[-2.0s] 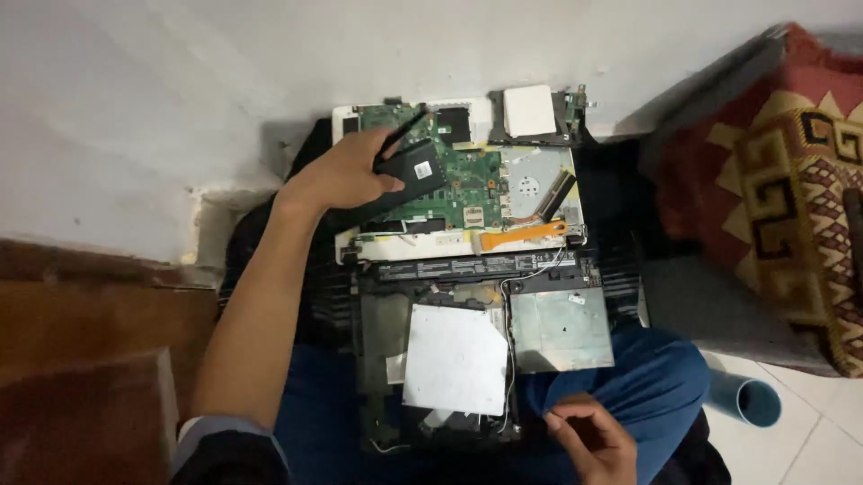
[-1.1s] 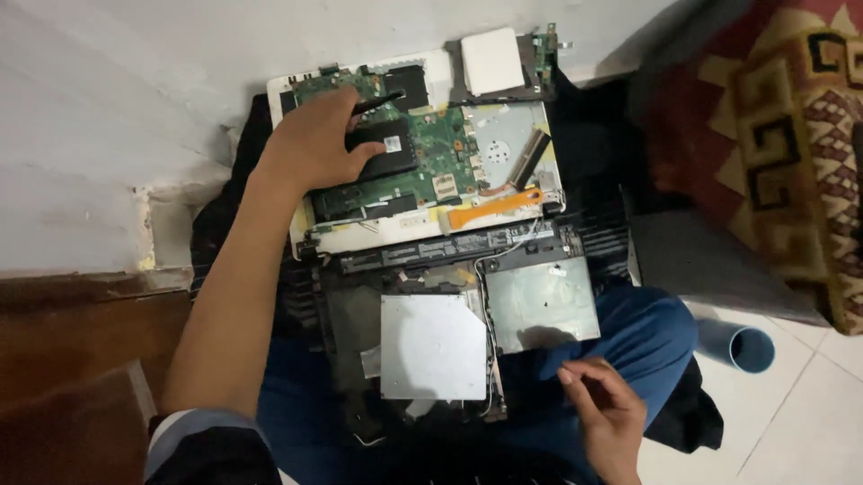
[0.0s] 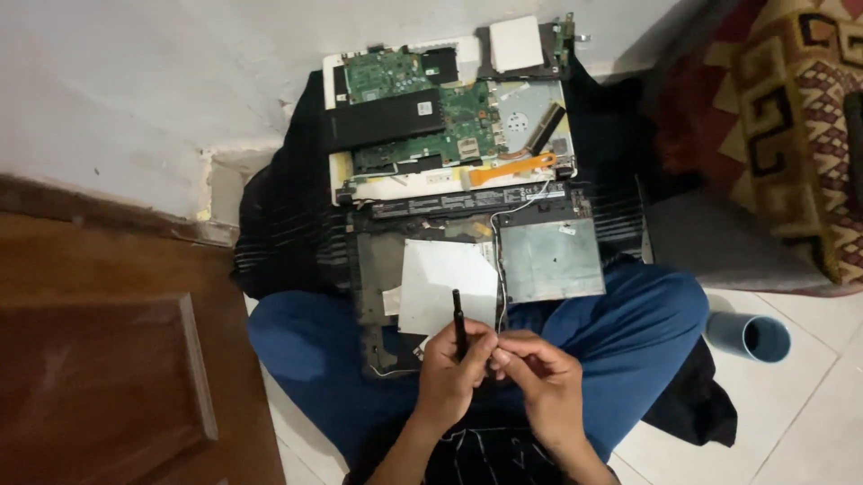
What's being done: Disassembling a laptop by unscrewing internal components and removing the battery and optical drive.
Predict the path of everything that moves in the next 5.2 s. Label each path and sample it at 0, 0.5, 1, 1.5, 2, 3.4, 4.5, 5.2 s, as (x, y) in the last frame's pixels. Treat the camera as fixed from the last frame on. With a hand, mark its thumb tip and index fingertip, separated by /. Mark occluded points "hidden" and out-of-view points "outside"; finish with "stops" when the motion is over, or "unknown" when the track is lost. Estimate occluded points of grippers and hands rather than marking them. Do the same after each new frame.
black precision screwdriver: (460, 327) (444, 333) (445, 337) (483, 375) (496, 393) (507, 406) (553, 423) (639, 332)
left hand: (492, 341)/(495, 340) (475, 347)/(472, 353) (473, 349)/(469, 357) (485, 393)/(486, 396) (494, 419)/(496, 414) (502, 427)/(496, 426) (548, 441)/(530, 455) (555, 261)/(568, 246)
right hand: (499, 359)/(491, 348) (481, 368)/(478, 352) (478, 376)/(476, 366) (510, 364)/(513, 337) (525, 382)/(527, 371) (537, 395)/(536, 378) (557, 422)/(549, 398) (652, 321)/(618, 312)

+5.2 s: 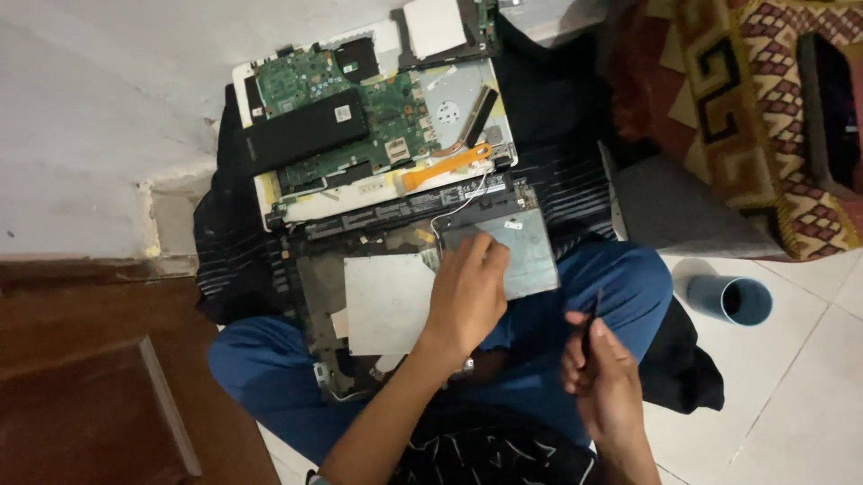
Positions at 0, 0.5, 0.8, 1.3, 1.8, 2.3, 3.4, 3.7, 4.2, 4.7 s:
black precision screwdriver: (589, 337) (579, 324) (594, 335) (549, 386) (518, 414) (520, 417) (541, 399) (504, 412) (515, 434) (511, 431)
left hand: (494, 275)/(504, 258) (501, 268)/(512, 247) (510, 261)/(506, 260) (469, 360)/(464, 321) (434, 380)/(423, 358) (427, 377)/(420, 351) (417, 363)/(405, 337) (404, 365)/(396, 342) stops
right hand: (600, 324)/(568, 317) (577, 342)/(577, 319) (584, 354)/(592, 327) (546, 405)/(568, 395) (515, 420)/(539, 427) (519, 429)/(540, 418) (561, 417)/(590, 414) (527, 430)/(541, 412) (527, 457)/(544, 440) (531, 460)/(536, 436)

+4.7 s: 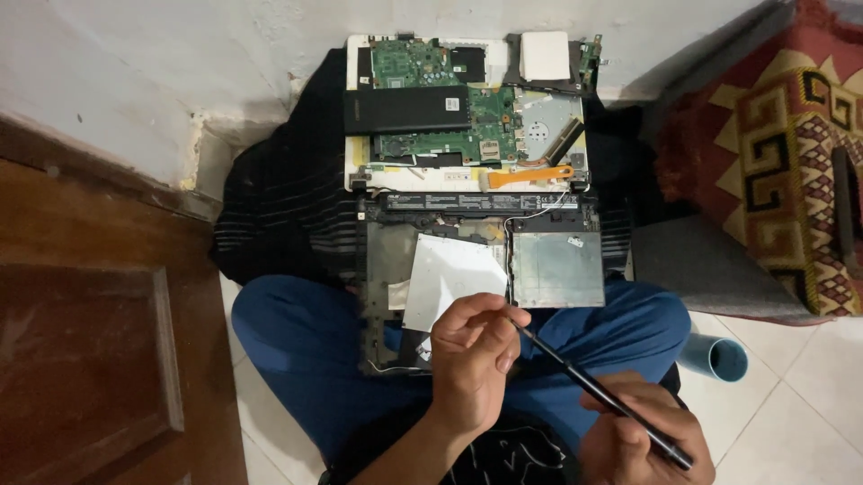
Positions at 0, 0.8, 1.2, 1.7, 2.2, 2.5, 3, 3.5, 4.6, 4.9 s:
black precision screwdriver: (607, 397) (604, 367) (573, 264) (530, 246) (530, 246) (529, 248) (528, 247) (525, 249) (520, 233) (521, 234)
left hand: (504, 326)/(500, 301) (468, 321)/(455, 268) (473, 290)/(468, 272) (481, 276)/(477, 245) (481, 276)/(479, 245) (483, 276)/(479, 248) (483, 274)/(480, 247) (480, 281)/(487, 250) (482, 269)/(489, 250) (484, 269)/(491, 249)
right hand: (631, 422)/(631, 404) (614, 378)/(625, 364) (572, 267)/(577, 254) (522, 250)/(533, 237) (522, 251)/(533, 238) (522, 253)/(531, 243) (522, 253)/(531, 239) (511, 257)/(525, 242) (516, 240)/(515, 225) (520, 245)/(520, 232)

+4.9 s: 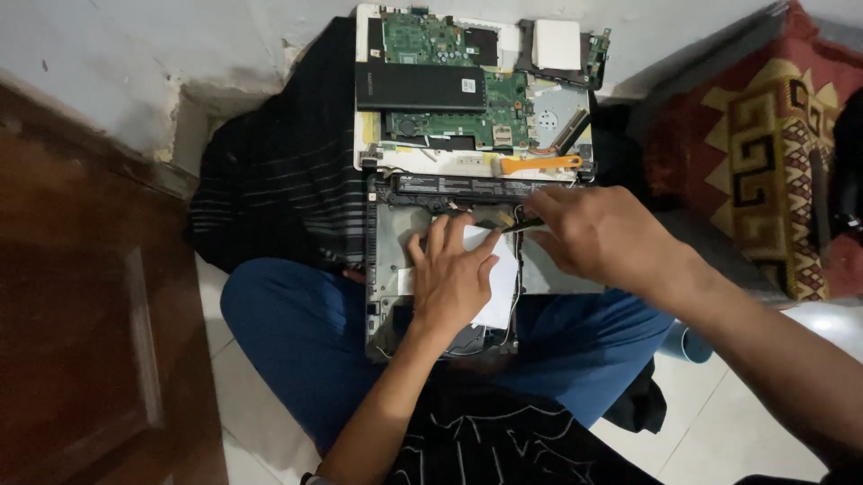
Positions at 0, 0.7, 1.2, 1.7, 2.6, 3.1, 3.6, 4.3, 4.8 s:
right hand: (541, 233)/(541, 220) (540, 230)/(548, 220) (540, 230)/(543, 218) (537, 236)/(537, 207) (541, 238)/(536, 220) (529, 218)/(557, 221) (552, 232)/(541, 218) (538, 240)/(538, 205) (534, 235)/(536, 219)

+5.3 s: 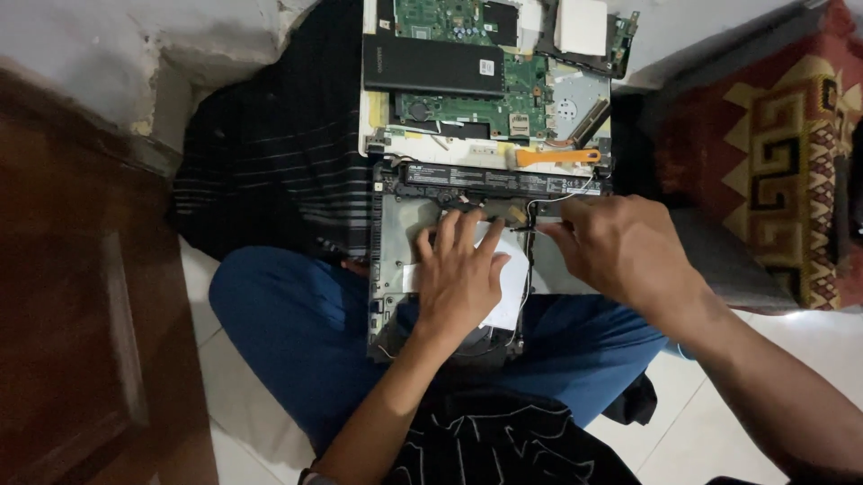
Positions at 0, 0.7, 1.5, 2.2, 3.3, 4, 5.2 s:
black precision screwdriver: (556, 228) (553, 228) (558, 228) (556, 224) (687, 229) (641, 299) (651, 290)
left hand: (504, 254)/(500, 222) (504, 255)/(500, 225) (506, 252)/(501, 224) (506, 251)/(499, 222) (502, 255)/(512, 226) (628, 222)/(614, 210) (615, 216)/(603, 221)
right hand: (552, 236)/(574, 229) (548, 233)/(548, 219) (564, 239)/(560, 222) (548, 232)/(555, 222) (694, 246)/(698, 232) (644, 307)/(648, 299) (658, 297)/(657, 291)

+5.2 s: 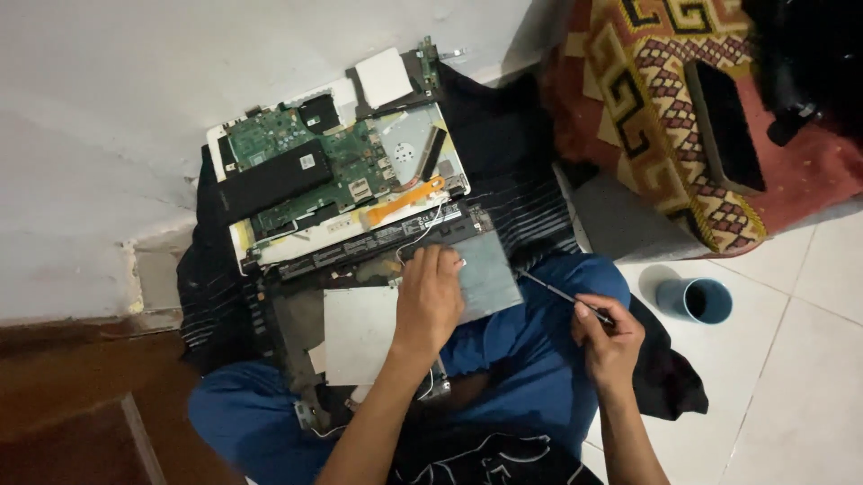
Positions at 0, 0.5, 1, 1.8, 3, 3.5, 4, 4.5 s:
black precision screwdriver: (570, 299) (497, 328) (355, 345) (331, 374) (441, 441) outside outside (437, 426)
tiny screw: hidden hidden (302, 421) (319, 428) hidden outside outside hidden
left hand: (461, 261)/(457, 269) (370, 340)/(363, 328) (300, 434)/(282, 425) (292, 469)/(279, 464) (259, 456)/(235, 460) outside outside (274, 447)/(263, 443)
right hand: (578, 305)/(577, 298) (512, 348)/(511, 328) (363, 404)/(360, 379) (351, 416)/(342, 415) (493, 457)/(481, 445) outside outside (434, 457)/(430, 421)

